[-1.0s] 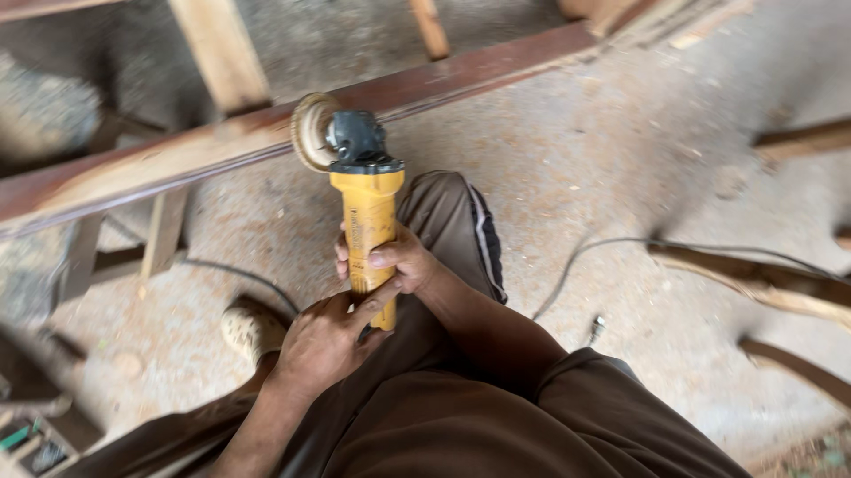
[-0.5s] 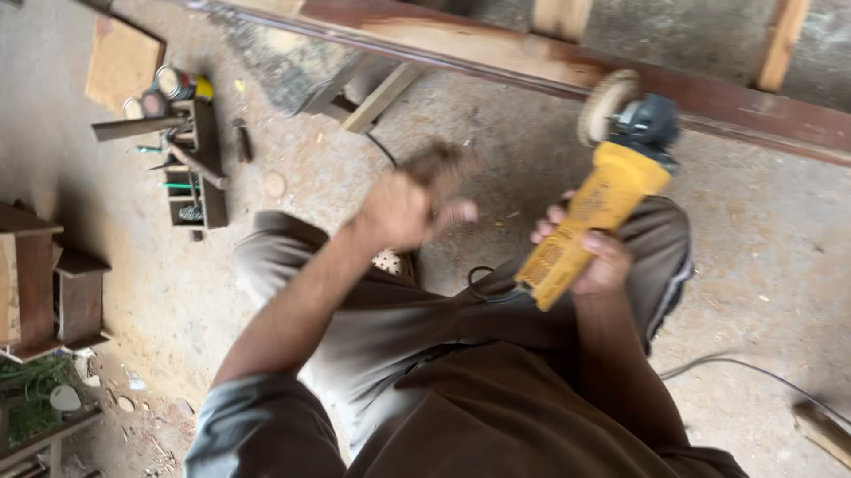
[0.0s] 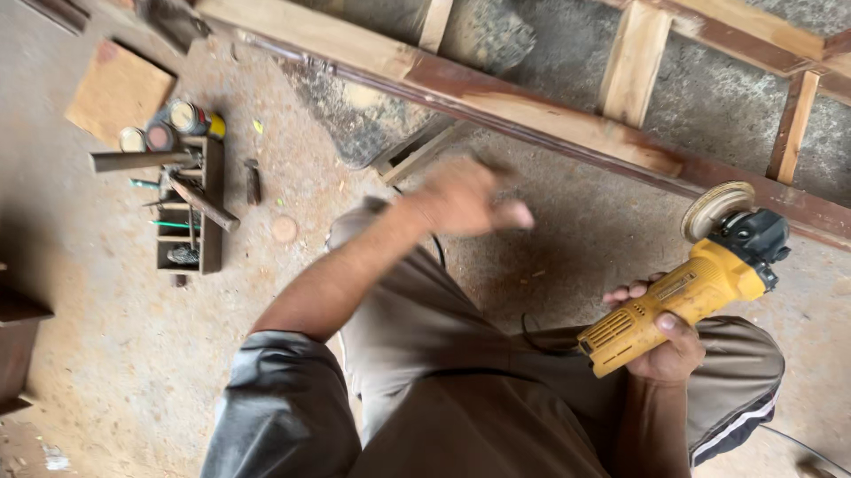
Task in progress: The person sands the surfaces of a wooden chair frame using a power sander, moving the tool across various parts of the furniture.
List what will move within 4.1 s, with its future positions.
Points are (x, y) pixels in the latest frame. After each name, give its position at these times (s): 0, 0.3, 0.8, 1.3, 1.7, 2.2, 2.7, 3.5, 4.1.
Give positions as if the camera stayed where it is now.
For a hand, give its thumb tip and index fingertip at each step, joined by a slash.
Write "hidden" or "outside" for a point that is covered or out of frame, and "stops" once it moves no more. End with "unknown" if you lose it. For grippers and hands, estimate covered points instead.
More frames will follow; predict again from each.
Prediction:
yellow angle grinder with sanding disc: (691, 287) (615, 226) (544, 210) (552, 196) (530, 187) (442, 161) (506, 176) (461, 148) (566, 188)
left hand: (530, 222)/(515, 173) (519, 377)/(547, 315) (472, 316)/(509, 292) (490, 302)/(520, 265) (484, 313)/(518, 266) (425, 161)/(455, 200) (485, 172)/(508, 208) (436, 140)/(472, 172) (561, 166)/(565, 202)
right hand: (663, 319)/(652, 281) (593, 267)/(591, 233) (508, 238)/(514, 211) (521, 209)/(531, 194) (505, 207)/(510, 191) (415, 191)/(421, 168) (474, 197)/(483, 185) (427, 171)/(435, 162) (537, 190)/(543, 176)

